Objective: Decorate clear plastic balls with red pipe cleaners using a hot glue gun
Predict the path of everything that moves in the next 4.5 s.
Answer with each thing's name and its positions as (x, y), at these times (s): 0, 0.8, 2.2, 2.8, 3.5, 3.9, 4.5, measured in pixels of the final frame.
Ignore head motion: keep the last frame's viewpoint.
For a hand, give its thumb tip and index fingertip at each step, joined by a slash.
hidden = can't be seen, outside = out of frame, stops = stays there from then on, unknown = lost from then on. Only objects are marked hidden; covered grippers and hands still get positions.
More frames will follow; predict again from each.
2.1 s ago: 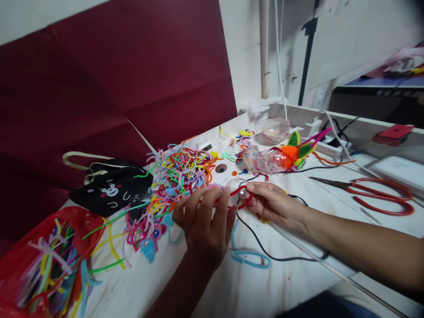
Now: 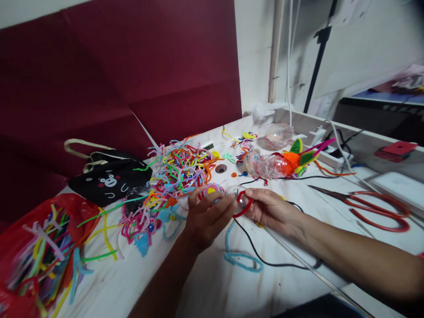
clear plastic ball with red pipe cleaner: (240, 201) (240, 203) (237, 184) (235, 186) (231, 186) (215, 194) (212, 195)
left hand: (227, 211)/(240, 207) (230, 217)/(242, 215) (247, 194)/(239, 194) (239, 192)/(232, 192) (238, 192)/(224, 193) (218, 195)/(206, 199) (214, 198)/(206, 201)
right hand: (244, 192)/(246, 197) (244, 194)/(249, 200) (255, 185)/(255, 187) (254, 183)/(251, 187) (247, 190)/(244, 193) (264, 195)/(268, 200) (259, 189)/(270, 197)

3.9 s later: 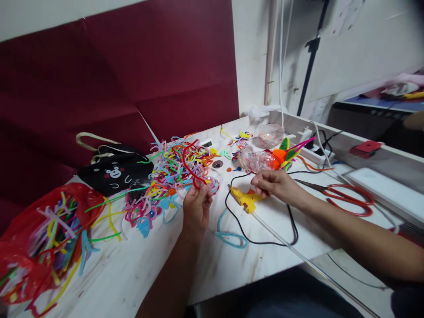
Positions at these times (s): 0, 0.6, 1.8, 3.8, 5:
yellow hot glue gun: (244, 200) (244, 200) (250, 185) hidden (244, 188)
left hand: (211, 182)/(201, 186) (208, 185)/(201, 189) (209, 188)/(206, 189) (219, 192)/(214, 190) (221, 193)/(215, 190)
right hand: (250, 183)/(254, 188) (247, 179)/(257, 187) (259, 196)/(254, 187) unknown

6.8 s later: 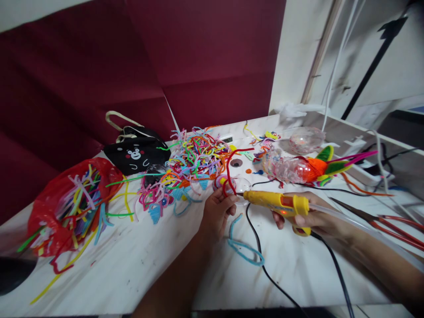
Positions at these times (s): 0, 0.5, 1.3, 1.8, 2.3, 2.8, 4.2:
clear plastic ball with red pipe cleaner: (237, 185) (236, 186) (236, 188) (232, 186) (225, 185) (228, 186) (229, 186)
yellow hot glue gun: (280, 203) (279, 205) (282, 204) (289, 197) (268, 212) (260, 208) (264, 209)
left hand: (240, 196)/(233, 195) (239, 196)/(232, 195) (238, 196)/(232, 195) (236, 194)/(229, 195) (228, 190)/(223, 192) (232, 193)/(228, 191) (238, 197)/(231, 186)
right hand: (297, 223)/(275, 214) (295, 227)/(274, 216) (300, 226)/(274, 217) (295, 220)/(276, 200) (279, 218)/(268, 209) (268, 207)/(257, 201) (232, 183)/(235, 183)

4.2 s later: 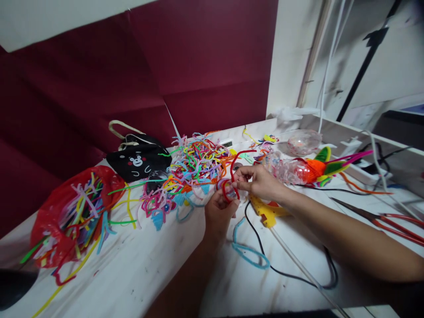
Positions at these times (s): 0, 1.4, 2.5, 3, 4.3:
left hand: (241, 200)/(233, 189) (237, 199)/(229, 187) (226, 189)/(224, 190) (230, 190)/(223, 197) (242, 200)/(227, 193)
right hand: (234, 186)/(237, 186) (229, 187)/(231, 175) (234, 194)/(233, 175) (235, 195)/(232, 175) (234, 198)/(232, 179)

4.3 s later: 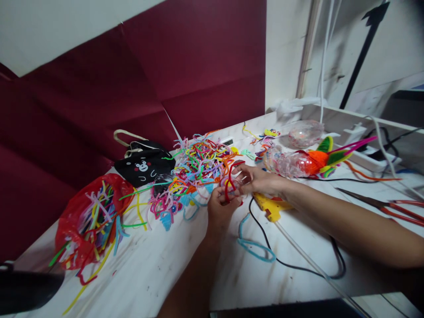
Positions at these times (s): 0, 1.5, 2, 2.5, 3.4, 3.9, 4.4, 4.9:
yellow hot glue gun: (270, 207) (267, 205) (274, 199) (269, 200) (270, 197) (271, 195) stops
left hand: (244, 197)/(230, 191) (230, 189)/(221, 190) (231, 189)/(223, 191) (237, 190)/(227, 187) (241, 194)/(229, 188) stops
right hand: (236, 195)/(233, 177) (294, 210)/(266, 203) (290, 203)/(274, 198) (278, 216)/(267, 204) (282, 212)/(272, 205) (288, 211)/(277, 208) (286, 208)/(275, 205) (290, 209)/(276, 205)

